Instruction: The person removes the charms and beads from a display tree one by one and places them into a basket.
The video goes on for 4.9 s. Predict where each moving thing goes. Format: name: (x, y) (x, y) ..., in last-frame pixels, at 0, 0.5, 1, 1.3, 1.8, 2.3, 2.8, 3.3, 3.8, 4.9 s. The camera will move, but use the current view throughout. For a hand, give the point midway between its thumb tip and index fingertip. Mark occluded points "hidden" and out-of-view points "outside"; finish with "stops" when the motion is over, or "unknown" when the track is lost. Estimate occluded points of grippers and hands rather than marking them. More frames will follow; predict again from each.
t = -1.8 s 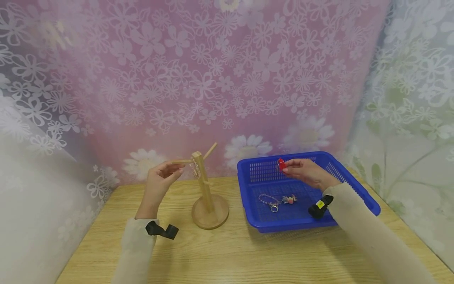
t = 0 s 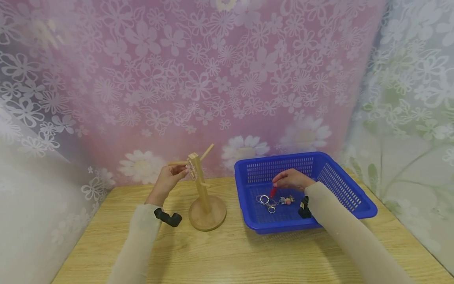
pink bead bracelet: (191, 169) (191, 169) (191, 169) (191, 169) (191, 169) (191, 169) (191, 169) (200, 175) (199, 174) (200, 170)
left hand: (194, 167) (193, 169) (188, 173) (186, 175) (186, 178) (187, 182) (189, 184) stops
right hand: (277, 183) (275, 175) (260, 172) (250, 170) (236, 171) (223, 175) (214, 172) (214, 170) (212, 171) (213, 161)

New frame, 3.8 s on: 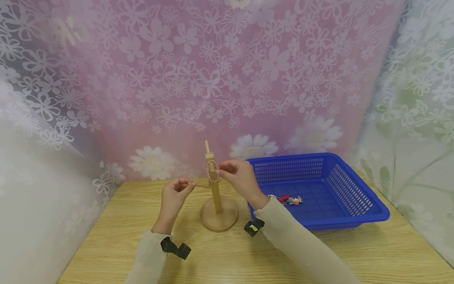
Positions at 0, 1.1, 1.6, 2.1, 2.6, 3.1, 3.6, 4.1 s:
pink bead bracelet: (212, 171) (215, 166) (220, 165) (223, 166) (224, 167) (247, 168) (270, 169) (278, 167)
right hand: (221, 169) (223, 159) (229, 157) (238, 159) (238, 158) (256, 160) (275, 160) (284, 160)

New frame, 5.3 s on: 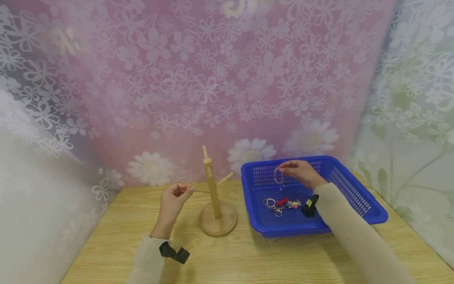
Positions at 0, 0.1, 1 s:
pink bead bracelet: (279, 176) (279, 177) (278, 195)

